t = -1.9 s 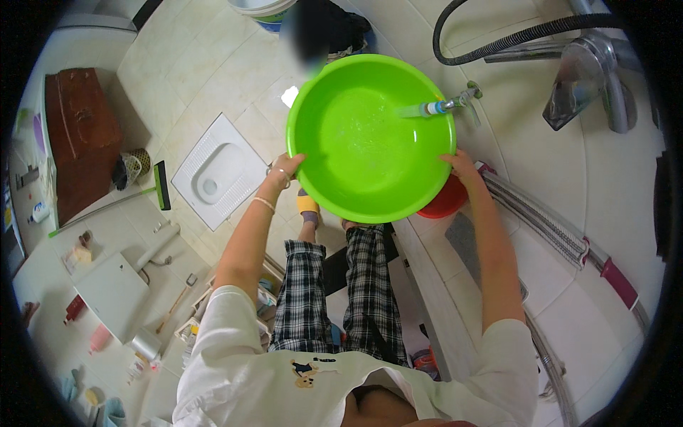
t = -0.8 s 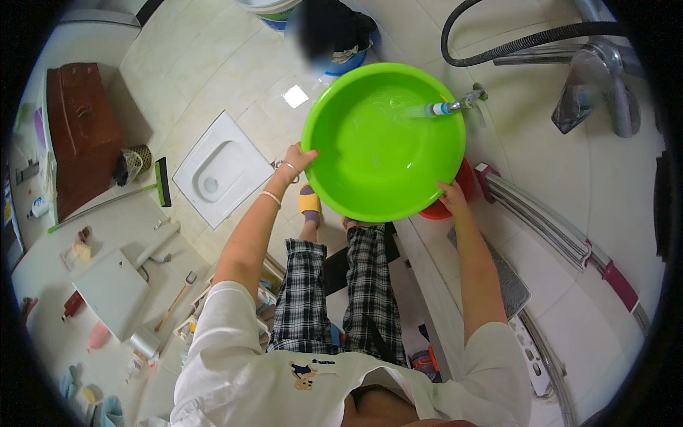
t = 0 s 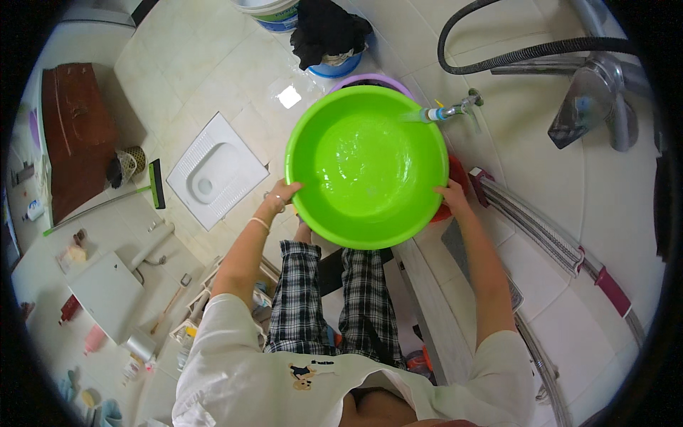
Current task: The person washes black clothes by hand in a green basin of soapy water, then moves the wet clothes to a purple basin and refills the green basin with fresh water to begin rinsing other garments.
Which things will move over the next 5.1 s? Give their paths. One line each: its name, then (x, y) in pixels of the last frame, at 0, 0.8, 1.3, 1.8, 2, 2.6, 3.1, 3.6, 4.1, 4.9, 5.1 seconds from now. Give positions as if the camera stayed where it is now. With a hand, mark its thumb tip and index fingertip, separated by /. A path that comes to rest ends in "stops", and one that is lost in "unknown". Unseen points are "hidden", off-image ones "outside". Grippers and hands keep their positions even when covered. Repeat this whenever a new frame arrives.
green plastic basin: (366, 167) (365, 140) (381, 157) (385, 173) (388, 176) (384, 146) (359, 122) (369, 176) (380, 148) (387, 146) (392, 143)
left hand: (304, 181)/(304, 179) (297, 157)/(296, 150) (316, 171)/(313, 166) (314, 148)/(311, 155) (315, 151)/(311, 153) (324, 142)/(311, 128) (293, 145)/(281, 136) (307, 167)/(296, 163) (317, 149)/(303, 135) (296, 153)/(307, 157) (317, 176)/(320, 177)
right hand: (438, 184)/(437, 179) (430, 172)/(430, 166) (452, 175)/(453, 171) (457, 149)/(459, 151) (461, 144)/(463, 150) (433, 179)/(434, 180) (432, 143)/(436, 140) (445, 176)/(449, 173) (442, 172)/(446, 169) (442, 189)/(439, 187) (439, 196)/(437, 191)

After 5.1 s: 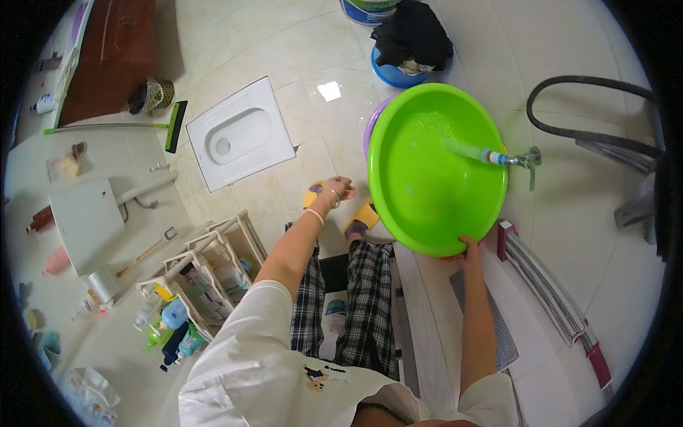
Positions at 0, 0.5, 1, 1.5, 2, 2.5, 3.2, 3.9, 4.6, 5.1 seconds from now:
green plastic basin: (437, 170) (443, 169) (439, 159) (432, 142) (420, 141) (411, 139) stops
purple basin of wet dark clothes: (371, 126) (394, 136) (384, 139) (347, 142) (314, 146) (305, 145) stops
bundle of black clothes: (412, 38) (412, 38) (412, 38) (412, 38) (412, 38) (412, 38) (415, 35) (406, 142) (399, 145) (399, 145)
plain white garment: hidden hidden hidden hidden hidden hidden hidden (406, 59) (422, 84) (416, 156)
left hand: (349, 176)/(350, 178) (384, 171)/(377, 167) (363, 150)/(358, 151) (303, 148)/(301, 146) (261, 145)/(261, 143) (255, 141)/(253, 137) (399, 29)/(391, 29) (400, 158)/(395, 139) (345, 205)/(347, 201) (358, 223)/(360, 221)
right hand: (462, 236)/(459, 231) (449, 239)/(449, 235) (433, 226)/(434, 223) (417, 203)/(418, 203) (405, 191)/(406, 192) (406, 183)/(402, 185) (425, 32)/(434, 31) (424, 157)/(440, 147) (421, 91)/(418, 80) (385, 61)/(398, 38)

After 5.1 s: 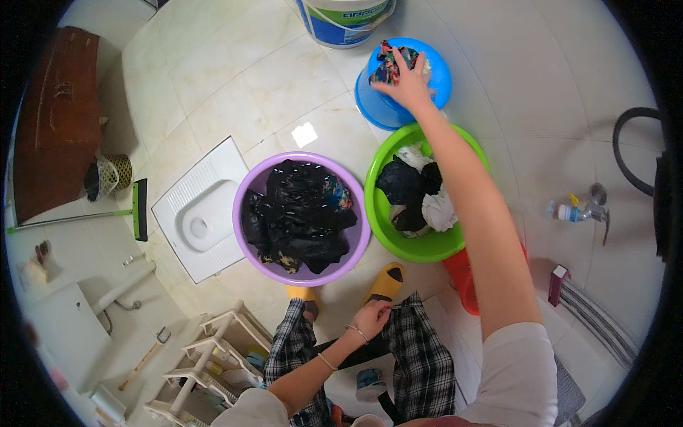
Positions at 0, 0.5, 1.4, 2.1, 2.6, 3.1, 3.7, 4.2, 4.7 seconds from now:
purple basin of wet dark clothes: (301, 219) (301, 219) (301, 219) (301, 219) (301, 219) (301, 219) (300, 221) (297, 207) (275, 183)
dark multicolored floral garment: (395, 65) (437, 146) (402, 170) stops
left hand: (388, 311)/(389, 306) (392, 316)/(392, 309) (347, 418)/(351, 415) (317, 389)/(314, 387) outside (321, 347)/(319, 347) (262, 254)/(251, 252) (251, 245)/(253, 242) (214, 206)/(219, 206)
right hand: (389, 90)/(401, 56) (437, 171)/(438, 147) outside/(413, 425) outside/(409, 426) outside/(415, 421) (361, 341)/(362, 338) (359, 257)/(338, 244) (330, 260)/(313, 249) (288, 247)/(276, 238)

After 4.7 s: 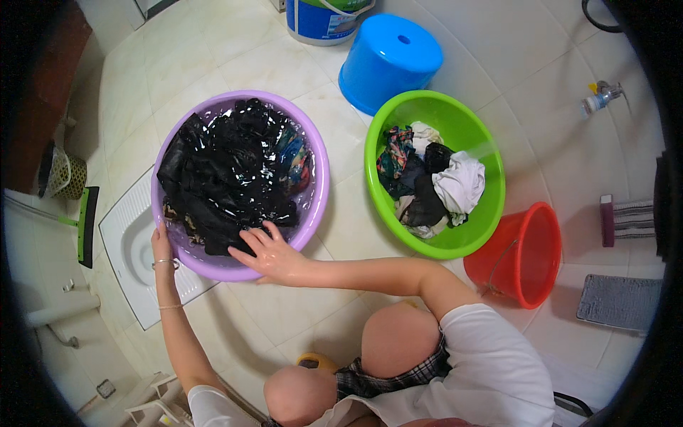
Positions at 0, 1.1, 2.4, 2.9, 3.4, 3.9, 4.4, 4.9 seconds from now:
blue plastic stool: (390, 61) (390, 61) (390, 61) (391, 56) (378, 55) (379, 49) (345, 70) (340, 77)
left hand: (163, 221)/(170, 226) (397, 241)/(395, 230) (409, 159)/(407, 146) (420, 67)/(417, 42) (412, 82)/(405, 46) (405, 92)/(422, 57) (378, 98)/(389, 62) (386, 95)/(382, 64)
right hand: (259, 266)/(240, 246) (438, 120)/(433, 119) (493, 132)/(486, 132) (488, 135)/(479, 127) (466, 92)/(445, 89) (478, 139)/(464, 136) (454, 26)/(431, 34) (489, 144)/(478, 129)

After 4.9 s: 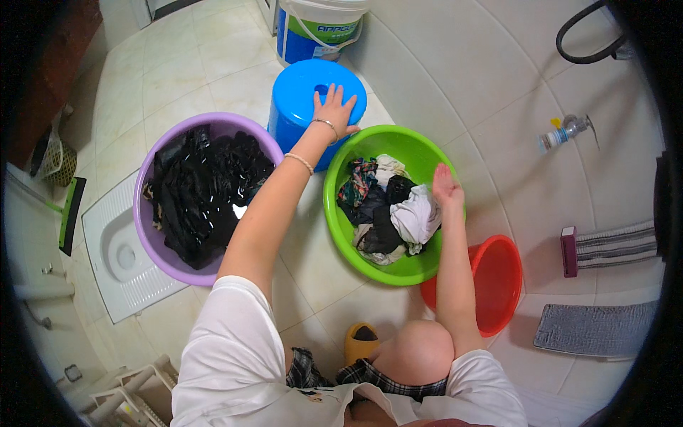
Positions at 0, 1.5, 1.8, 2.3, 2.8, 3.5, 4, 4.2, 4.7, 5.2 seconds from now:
plain white garment: (415, 216) (415, 216) (415, 216) (415, 216) (415, 216) (415, 216) (416, 205) (432, 170) (421, 157) (426, 175)
blue plastic stool: (316, 107) (322, 107) (323, 107) (323, 106) (323, 107) (336, 109) stops
left hand: (355, 128)/(355, 98) (324, 99)/(310, 79) (336, 102)/(328, 85) (334, 106)/(323, 83) (336, 102)/(315, 82) (363, 110)/(366, 106) (374, 158)/(375, 152) (417, 186)/(409, 171) (426, 151)/(427, 143) (412, 144)/(403, 148)
right hand: (454, 177)/(445, 164) (442, 164)/(430, 154) (449, 169)/(438, 157) (302, 88)/(297, 80) (386, 121)/(389, 118) (457, 162)/(454, 163) (423, 194)/(431, 183) (443, 165)/(448, 161) (461, 165)/(463, 162) (468, 169)/(467, 167)

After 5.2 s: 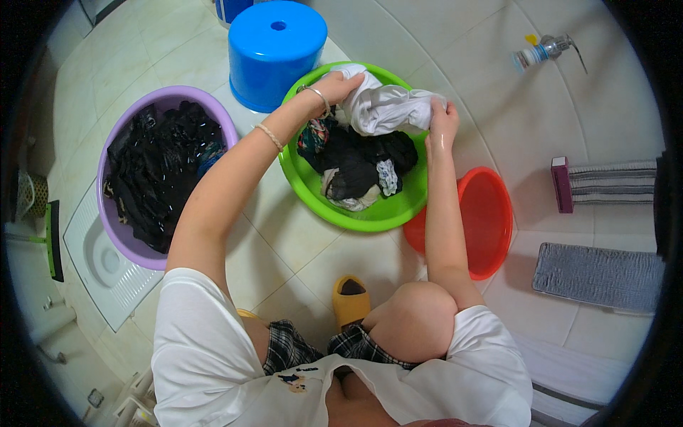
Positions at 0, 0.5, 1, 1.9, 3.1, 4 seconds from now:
plain white garment: (384, 107) (376, 120) (363, 105) (331, 123) stops
white garment with small dark print: (386, 177) (386, 177) (386, 177) (387, 174) (392, 99) (402, 101)
left hand: (364, 75)/(356, 83) (344, 113)/(324, 121) (341, 57)/(341, 60) (335, 77)/(331, 71) (362, 76)/(360, 75) (399, 65)/(393, 69)
right hand: (434, 96)/(433, 95) (440, 87)/(432, 86) (444, 90)/(436, 90) (394, 166)/(401, 165) (447, 92)/(454, 84) (439, 89)/(436, 91)

